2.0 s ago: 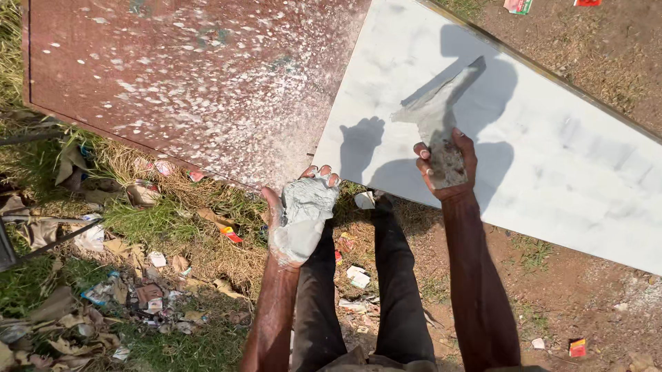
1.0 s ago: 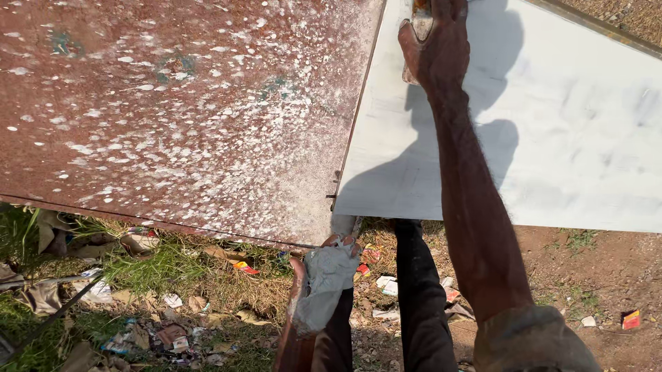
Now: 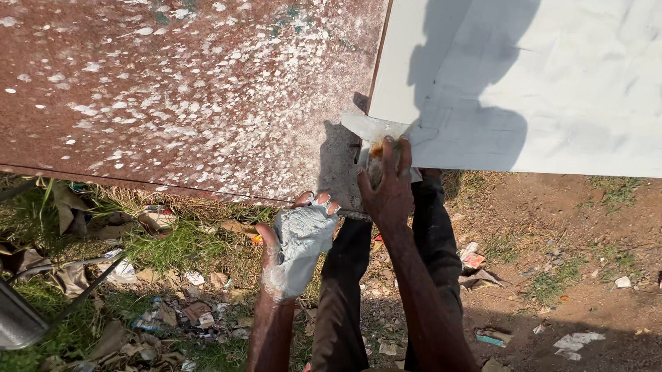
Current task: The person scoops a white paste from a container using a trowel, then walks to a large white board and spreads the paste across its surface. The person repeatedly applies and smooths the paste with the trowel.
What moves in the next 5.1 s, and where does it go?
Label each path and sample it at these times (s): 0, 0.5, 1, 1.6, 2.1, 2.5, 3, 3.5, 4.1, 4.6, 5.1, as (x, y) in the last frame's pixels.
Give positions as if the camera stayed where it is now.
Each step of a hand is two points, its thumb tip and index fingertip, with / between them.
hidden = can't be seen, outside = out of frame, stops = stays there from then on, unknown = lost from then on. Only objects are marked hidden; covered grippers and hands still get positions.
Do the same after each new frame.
wide T-shaped trowel: (376, 148) (370, 181) (448, 207) outside outside (500, 1) (400, 167) (442, 216) (591, 271) (643, 227) (547, 151)
left hand: (257, 225)/(309, 197) (250, 217)/(302, 186) (378, 134)/(422, 110) (348, 132)/(396, 115) (360, 163)/(405, 147) (350, 167)/(400, 149) (286, 206)/(323, 174) (342, 178)/(386, 144) (650, 182)/outside (571, 73)/outside (465, 98)/(524, 81)
right hand: (361, 171)/(388, 139) (346, 201)/(373, 177) (448, 228)/(447, 181) outside outside (477, 38)/outside (377, 190)/(410, 164) (446, 237)/(441, 195) outside/(556, 255) outside/(613, 218) (545, 209)/(568, 150)

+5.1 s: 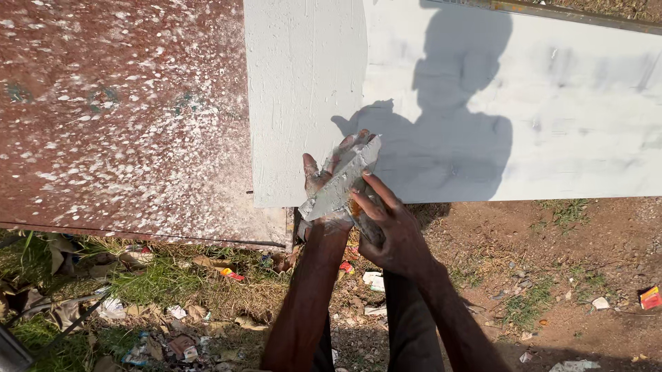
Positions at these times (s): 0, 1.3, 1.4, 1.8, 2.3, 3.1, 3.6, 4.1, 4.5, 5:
wide T-shaped trowel: (350, 194) (393, 24) (390, 21) (386, 21) (365, 165) (362, 229) (388, 259) (393, 233) (442, 94) (430, 30)
left hand: (303, 154)/(351, 137) (305, 214)/(334, 210) (308, 224)/(336, 221) (309, 221)/(336, 217) (261, 218)/(297, 207) (280, 196)/(337, 180) (337, 235)/(388, 192) (360, 258)/(371, 184) (293, 176)/(317, 165) (341, 219)/(358, 215)
right hand: (362, 239)/(354, 194) (383, 59)/(399, 15) (382, 55)/(398, 13) (378, 56)/(395, 14) (350, 190)/(370, 162) (365, 253)/(363, 209) (430, 282)/(369, 266) (422, 242)/(373, 223) (444, 128)/(442, 91) (419, 65)/(439, 24)

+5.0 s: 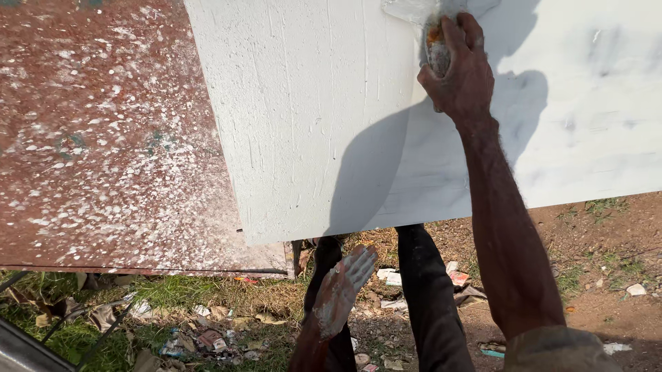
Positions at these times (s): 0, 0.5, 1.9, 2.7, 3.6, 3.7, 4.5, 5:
wide T-shaped trowel: (435, 29) (437, 51) (301, 305) (291, 219) (276, 32) (276, 67) (263, 140) (261, 286)
left hand: (339, 265)/(361, 249) (344, 262)/(364, 242) (226, 253)/(270, 221) (249, 249)/(287, 216) (282, 297)/(312, 278) (276, 297)/(308, 276) (245, 311)/(278, 282) (195, 289)/(231, 258)
right hand: (424, 73)/(448, 21) (426, 90)/(447, 43) (315, 346)/(302, 307) (323, 251)/(299, 224) (272, 73)/(286, 22) (272, 101)/(280, 56) (261, 169)/(267, 128) (266, 321)/(267, 285)

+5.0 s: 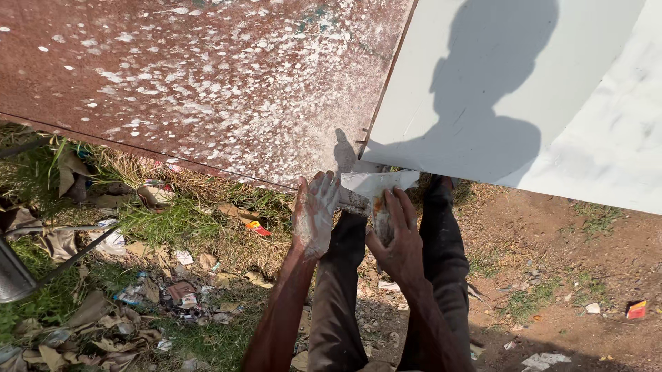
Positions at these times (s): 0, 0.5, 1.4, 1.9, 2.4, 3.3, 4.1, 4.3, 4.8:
wide T-shaped trowel: (379, 198) (455, 193) (644, 17) outside (506, 162) outside (577, 68) outside outside
left hand: (298, 189)/(324, 174) (350, 128)/(413, 102) (408, 151)/(450, 142) (389, 174)/(425, 153) (352, 153)/(398, 121) (323, 232)/(355, 203) (389, 192)/(420, 181) (385, 229)/(414, 222) (382, 234)/(411, 229)
right hand: (372, 235)/(391, 196) (455, 236)/(463, 189) outside outside (527, 188)/(496, 161) outside (594, 83)/(584, 48) outside outside

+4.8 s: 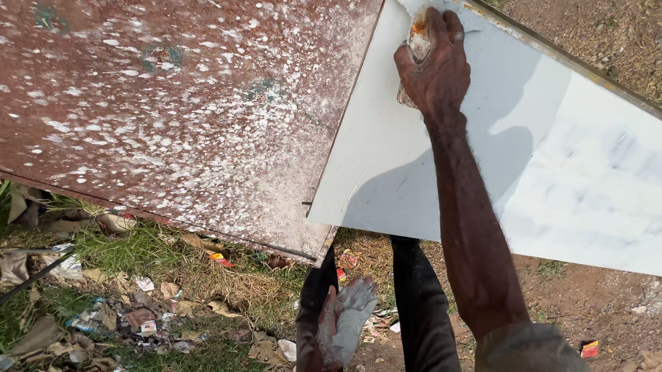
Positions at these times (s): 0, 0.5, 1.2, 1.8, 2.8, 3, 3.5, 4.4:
wide T-shaped trowel: (421, 25) (405, 67) (405, 307) (487, 271) (575, 113) (573, 105) (561, 124) (421, 277)
left hand: (329, 288)/(358, 282) (318, 282)/(348, 276) (319, 244)/(358, 239) (422, 232)/(478, 204) (453, 271)/(448, 261) (452, 277)/(446, 269) (451, 274)/(446, 267) (382, 240)/(398, 244)
right hand: (407, 52)/(437, 13) (394, 92)/(413, 61) (421, 339)/(397, 282) (487, 302)/(491, 256) (557, 138)/(587, 108) (555, 129)/(587, 103) (543, 147)/(570, 118) (412, 305)/(432, 272)

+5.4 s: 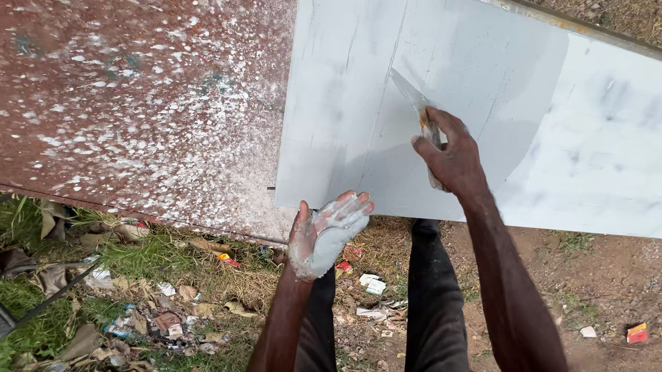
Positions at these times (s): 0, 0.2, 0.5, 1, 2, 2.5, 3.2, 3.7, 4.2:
wide T-shaped trowel: (424, 116) (404, 25) (400, 12) (397, 16) (480, 266) (499, 240) (542, 308) (599, 272) (585, 66)
left hand: (299, 203)/(351, 197) (308, 242)/(347, 237) (304, 257)/(340, 251) (306, 256)/(341, 249) (372, 205)/(415, 213) (416, 175)/(475, 148) (637, 277)/(656, 211) (505, 208)/(546, 221) (463, 245)/(471, 240)
right hand: (416, 140)/(431, 109) (388, 57)/(416, 17) (387, 45)/(414, 2) (389, 40)/outside (503, 302)/(461, 253) (506, 273)/(506, 226) (593, 322)/(519, 311) (652, 296)/(574, 261) (570, 93)/(596, 61)

